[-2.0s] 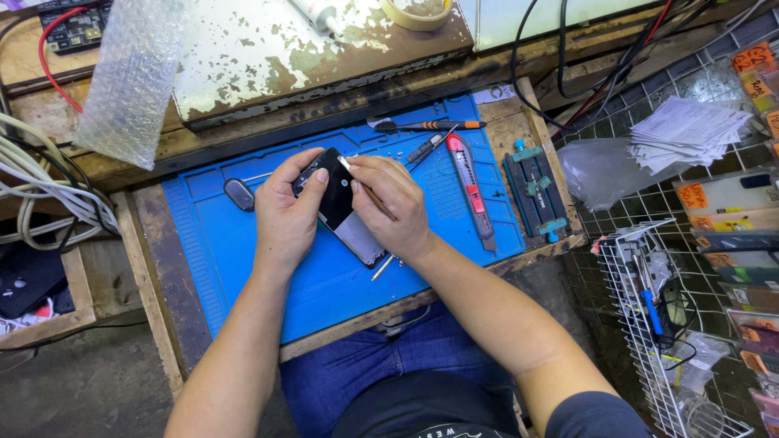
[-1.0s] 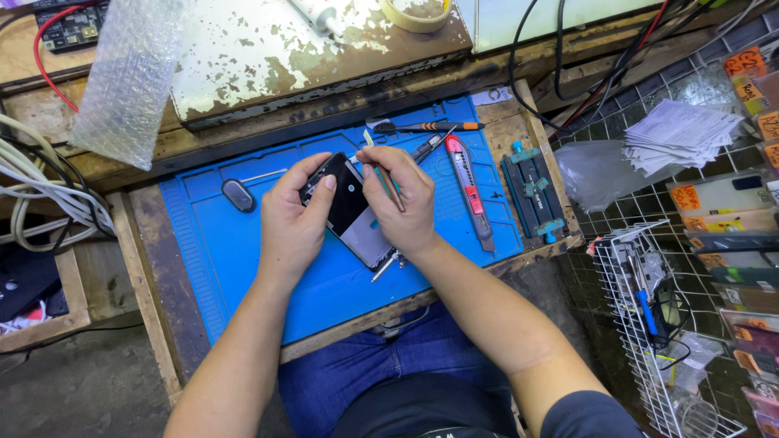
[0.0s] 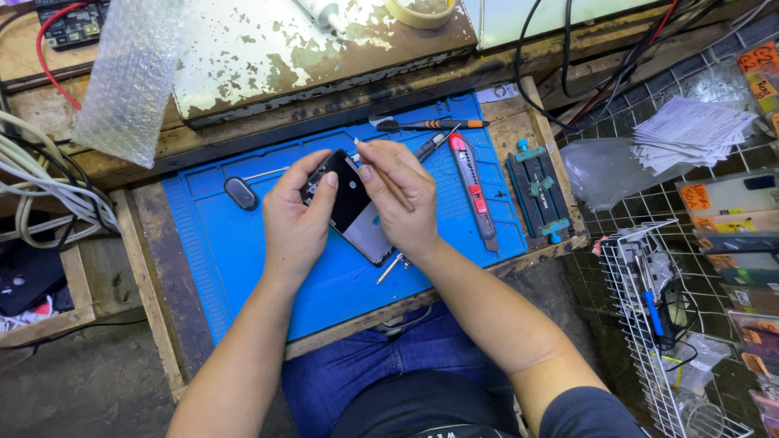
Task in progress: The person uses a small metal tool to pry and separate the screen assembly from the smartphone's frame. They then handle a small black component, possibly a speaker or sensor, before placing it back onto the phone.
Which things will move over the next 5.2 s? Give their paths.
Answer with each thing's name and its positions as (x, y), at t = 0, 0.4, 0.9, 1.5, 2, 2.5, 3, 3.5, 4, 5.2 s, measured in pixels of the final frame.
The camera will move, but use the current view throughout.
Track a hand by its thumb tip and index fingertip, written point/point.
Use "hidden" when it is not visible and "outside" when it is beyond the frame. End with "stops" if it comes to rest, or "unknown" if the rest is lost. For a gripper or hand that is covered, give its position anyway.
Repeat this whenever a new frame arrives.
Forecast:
brown-handled metal pry tool: (385, 175) (370, 184) (370, 185) (370, 185) (373, 185) (370, 184) (374, 180) (376, 189) stops
left hand: (333, 176)/(331, 152) (319, 169)/(315, 147) (319, 170)/(315, 147) (324, 174)/(322, 151) (331, 178)/(330, 154) stops
right hand: (364, 170)/(362, 148) (354, 179)/(350, 161) (352, 182)/(346, 165) (354, 179)/(347, 162) (353, 177)/(347, 158) (351, 178)/(346, 157) (352, 177)/(347, 156) (358, 181)/(353, 165) stops

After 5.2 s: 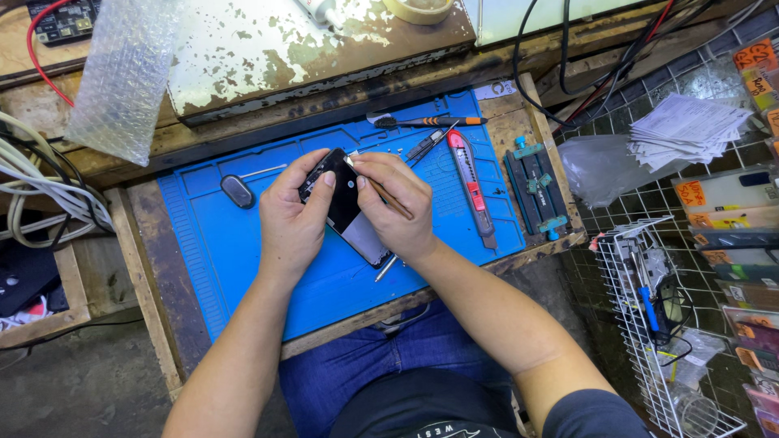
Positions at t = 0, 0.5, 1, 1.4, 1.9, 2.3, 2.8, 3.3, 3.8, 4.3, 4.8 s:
black and silver smartphone frame: (346, 208) (347, 209) (354, 208) (361, 210) (340, 207) (326, 203) (326, 215) stops
brown-handled metal pry tool: (379, 189) (376, 186) (401, 172) (401, 188) (363, 174) (348, 168) (364, 149) (355, 152) (351, 154) (351, 166) (353, 168)
left hand: (332, 175)/(330, 153) (335, 177)/(334, 154) (339, 178)/(334, 153) (351, 194)/(341, 165) (329, 189)/(316, 159) (313, 182)/(297, 154) (292, 173)/(286, 152) (292, 172)/(287, 151) (294, 173)/(288, 151) stops
right hand: (360, 179)/(356, 164) (356, 178)/(355, 160) (375, 162)/(376, 139) (368, 175)/(377, 157) (341, 162)/(337, 141) (323, 157)/(319, 138) (333, 142)/(322, 111) (324, 153)/(319, 140) (320, 156)/(312, 141) (321, 161)/(315, 149) (329, 163)/(322, 155)

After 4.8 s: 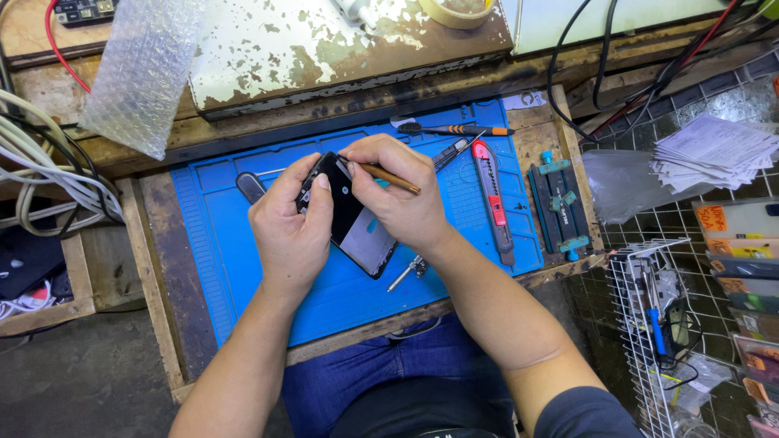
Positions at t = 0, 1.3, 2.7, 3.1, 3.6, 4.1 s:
black and silver smartphone frame: (347, 215) (347, 216) (350, 217) (351, 216) (332, 213) (309, 251)
brown-handled metal pry tool: (380, 174) (422, 235) (412, 219) (428, 246) (400, 156) (406, 147)
left hand: (322, 177)/(318, 156) (320, 174)/(317, 156) (325, 179)/(321, 157) (326, 180)/(322, 158) (306, 170)/(307, 149) (322, 196)/(311, 189)
right hand: (355, 167)/(349, 159) (400, 232)/(398, 224) (388, 214)/(389, 210) (406, 244)/(412, 243) (377, 152)/(375, 142) (382, 150)/(385, 145)

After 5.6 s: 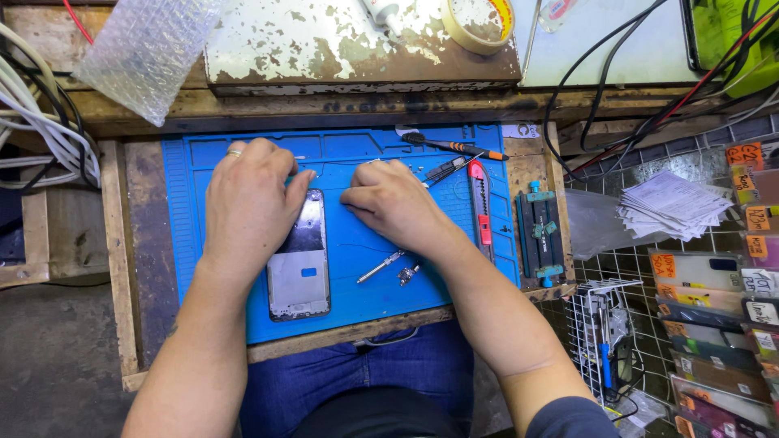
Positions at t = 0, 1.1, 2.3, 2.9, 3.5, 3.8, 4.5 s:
small black oval component: hidden hidden hidden hidden (244, 167) (244, 161) (340, 169)
left hand: (311, 177)/(290, 176) (299, 162)/(280, 165) (246, 144)/(251, 132) (268, 154)/(266, 149) (262, 185)/(233, 156) (251, 173)/(238, 143) (344, 190)/(347, 150)
right hand: (350, 211)/(346, 203) (352, 244)/(356, 240) (344, 320)/(308, 303) (367, 162)/(366, 153) (376, 149)/(377, 146) (374, 153)/(373, 148) (352, 181)/(344, 157)

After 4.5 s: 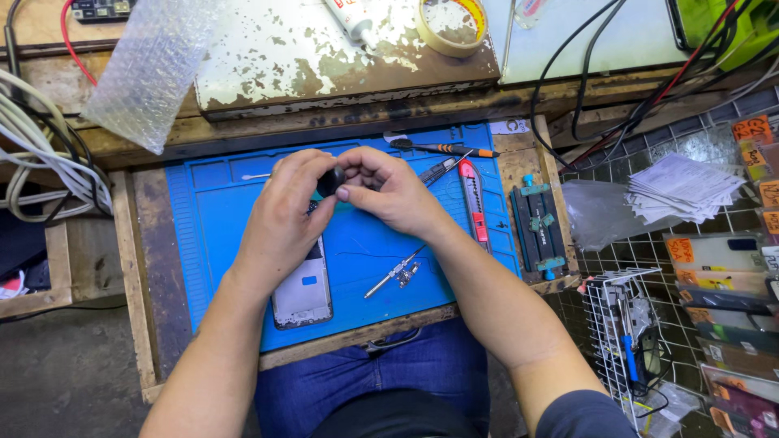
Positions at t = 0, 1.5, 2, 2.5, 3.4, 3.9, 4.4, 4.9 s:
left hand: (335, 200)/(332, 163) (332, 192)/(327, 169) (329, 186)/(320, 165) (320, 175)/(311, 158) (325, 185)/(324, 149) (325, 184)/(324, 147) (327, 185)/(317, 155) (331, 188)/(310, 159)
right hand: (343, 191)/(335, 169) (350, 179)/(343, 160) (354, 176)/(347, 158) (351, 183)/(337, 159) (342, 194)/(347, 171) (337, 198)/(346, 173) (342, 193)/(349, 171) (346, 187)/(348, 164)

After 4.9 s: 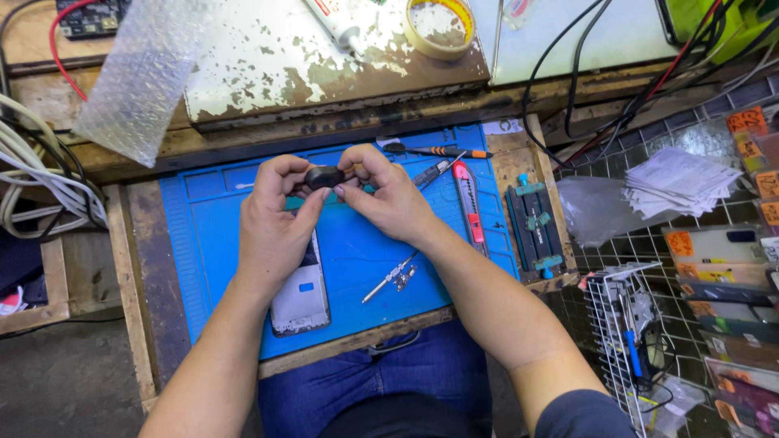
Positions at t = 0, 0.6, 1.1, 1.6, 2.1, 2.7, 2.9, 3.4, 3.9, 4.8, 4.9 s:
left hand: (326, 192)/(304, 164) (338, 198)/(327, 173) (333, 191)/(321, 164) (328, 191)/(315, 161) (326, 188)/(317, 158) (331, 191)/(319, 162) (334, 196)/(316, 165) (339, 198)/(321, 178) (338, 197)/(326, 175) (336, 191)/(318, 170) (337, 192)/(319, 174)
right hand: (341, 190)/(342, 167) (340, 199)/(332, 179) (338, 193)/(334, 176) (342, 187)/(340, 170) (343, 183)/(342, 166) (347, 180)/(344, 164) (346, 183)/(343, 167) (344, 184)/(341, 167) (343, 187)/(335, 169) (344, 185)/(335, 163) (346, 185)/(338, 162)

